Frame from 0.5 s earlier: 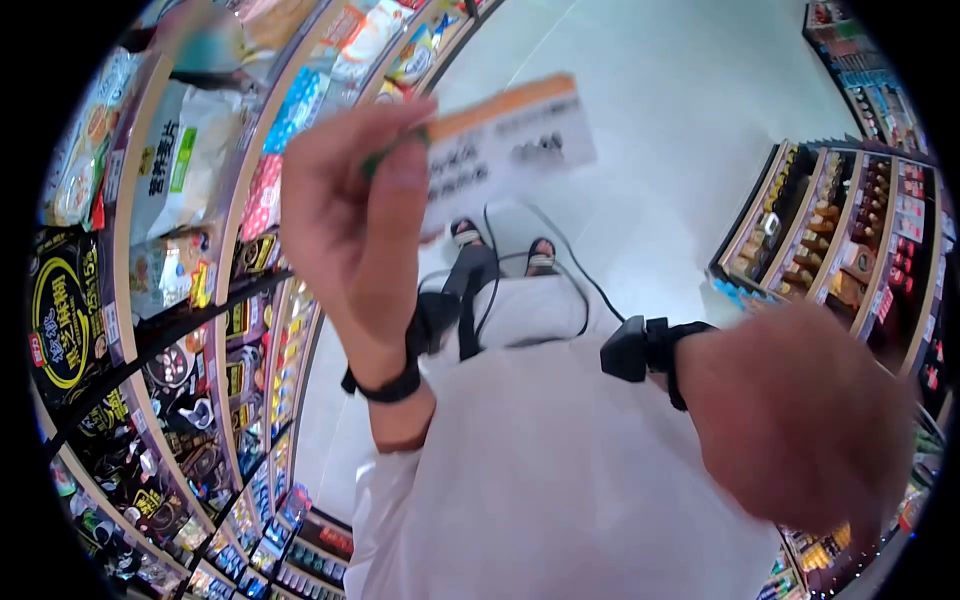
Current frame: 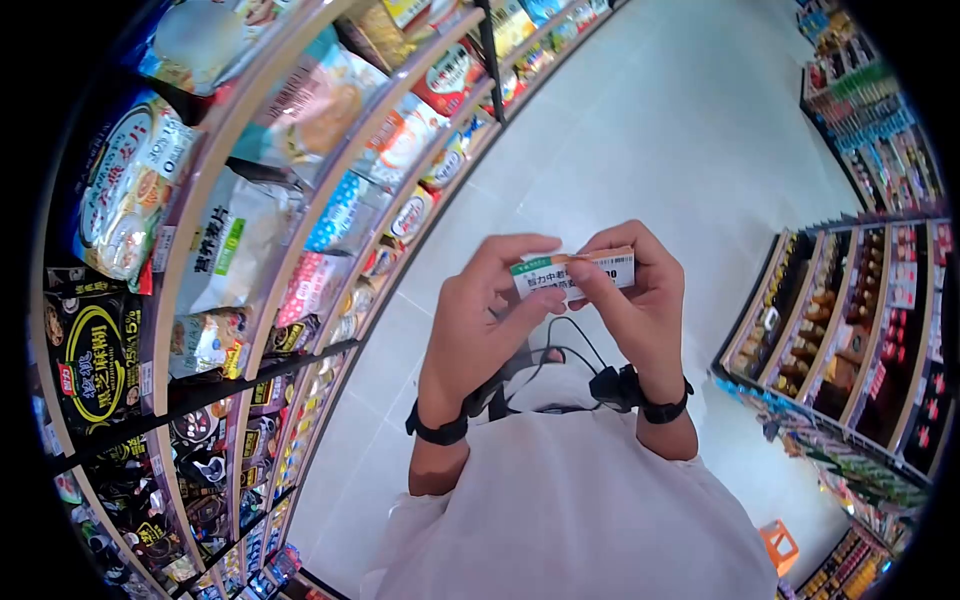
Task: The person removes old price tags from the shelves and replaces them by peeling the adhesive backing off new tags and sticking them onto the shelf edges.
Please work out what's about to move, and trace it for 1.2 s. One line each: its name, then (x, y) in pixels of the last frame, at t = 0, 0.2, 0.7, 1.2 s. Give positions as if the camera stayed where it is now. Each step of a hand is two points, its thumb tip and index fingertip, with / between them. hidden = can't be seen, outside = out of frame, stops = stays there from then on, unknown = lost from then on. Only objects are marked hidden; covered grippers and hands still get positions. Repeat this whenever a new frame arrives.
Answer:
white price tag with orange and green stripe: (571, 274) (459, 176) (267, 24) (249, 41)
left hand: (553, 291)/(541, 240) (435, 184)/(446, 167) (234, 101)/(225, 79) (246, 94)/(229, 76)
right hand: (571, 263)/(571, 248) (490, 163)/(479, 157) (295, 7)/(285, 7) (272, 23)/(254, 27)

